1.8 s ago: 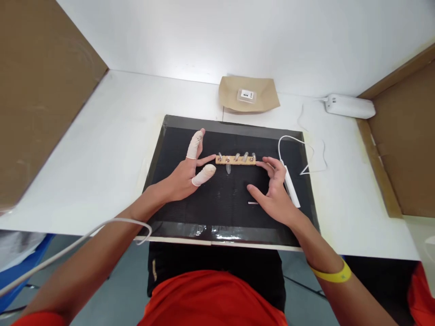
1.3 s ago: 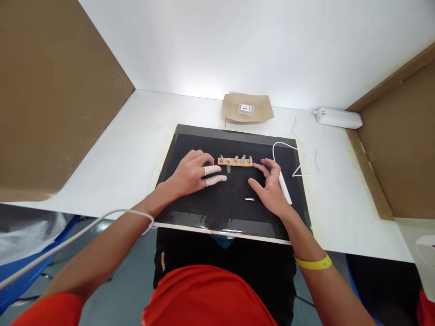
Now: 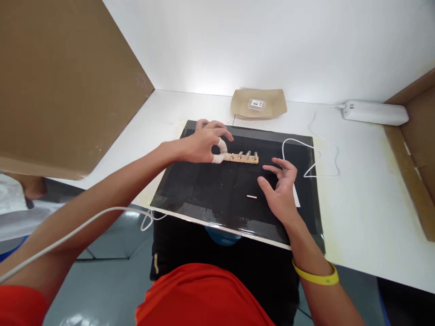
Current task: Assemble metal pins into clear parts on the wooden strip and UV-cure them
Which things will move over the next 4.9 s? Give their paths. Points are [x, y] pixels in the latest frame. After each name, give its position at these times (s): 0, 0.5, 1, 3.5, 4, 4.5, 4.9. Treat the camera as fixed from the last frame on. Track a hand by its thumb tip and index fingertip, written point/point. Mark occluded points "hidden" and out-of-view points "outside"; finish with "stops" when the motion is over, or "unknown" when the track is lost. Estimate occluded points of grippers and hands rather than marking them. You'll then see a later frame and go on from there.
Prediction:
small clear plastic part: [228, 161] [233, 152] [232, 151] hidden hidden hidden [232, 156]
left hand: [223, 158]/[221, 159] [226, 150]/[232, 148] [227, 152]/[230, 148] unknown
right hand: [260, 176]/[275, 160] [256, 179]/[268, 161] [252, 181]/[263, 162] [247, 186]/[253, 169] stops

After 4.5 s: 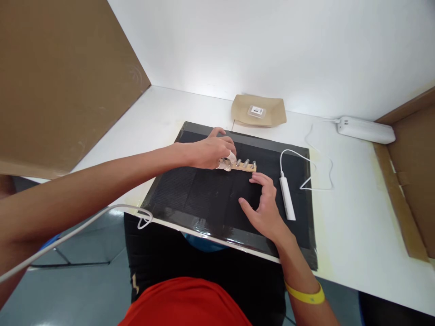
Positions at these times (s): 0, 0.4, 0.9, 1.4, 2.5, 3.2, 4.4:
left hand: [223, 161]/[228, 167] [222, 162]/[227, 165] [220, 158]/[226, 164] [227, 160]/[230, 165] [224, 179]/[236, 171] [229, 180]/[231, 169] [229, 184]/[234, 170]

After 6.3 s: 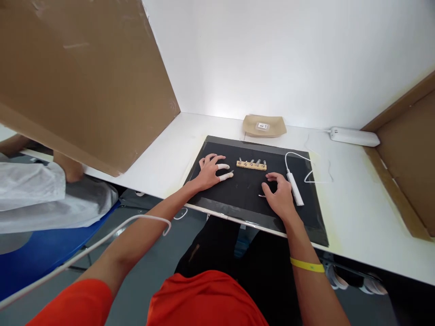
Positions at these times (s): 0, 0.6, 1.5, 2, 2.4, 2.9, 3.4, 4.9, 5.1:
left hand: [229, 173]/[228, 170] [220, 167]/[225, 162] [228, 172]/[227, 163] [228, 170]/[225, 164] [229, 170]/[225, 163] [227, 167]/[224, 162] [227, 169]/[224, 164] stops

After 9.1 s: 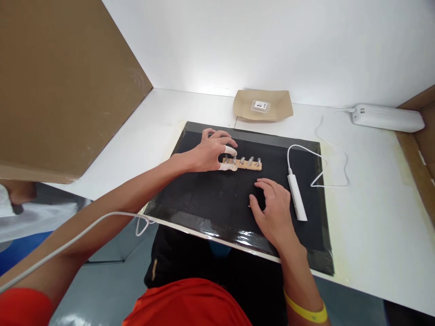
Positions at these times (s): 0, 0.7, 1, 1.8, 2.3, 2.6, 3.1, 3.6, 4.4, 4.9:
small clear plastic part: [235, 160] [234, 160] [235, 159] [234, 160] [235, 163] [233, 164] [233, 162] hidden hidden [223, 183]
left hand: [227, 163]/[233, 159] [223, 160]/[234, 157] [222, 160]/[238, 154] [231, 163]/[235, 160] [232, 167]/[236, 163] [233, 168]/[235, 165] [231, 168]/[233, 161] [227, 171]/[232, 168] [222, 166]/[224, 173] [223, 185]/[225, 176]

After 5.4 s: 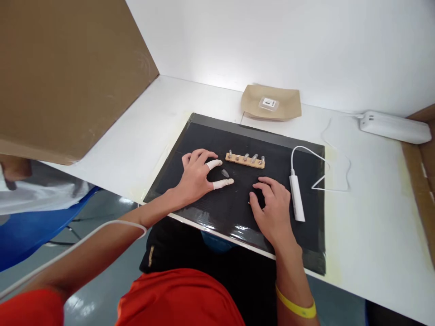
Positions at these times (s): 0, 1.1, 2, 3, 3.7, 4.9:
small clear plastic part: [225, 173] [225, 173] [234, 177] [225, 174] [225, 173] [223, 179]
left hand: [228, 178]/[221, 165] [235, 175]/[226, 176] [225, 174]/[228, 174] [224, 178]/[223, 171] [224, 177]/[224, 171] [220, 182]/[221, 174]

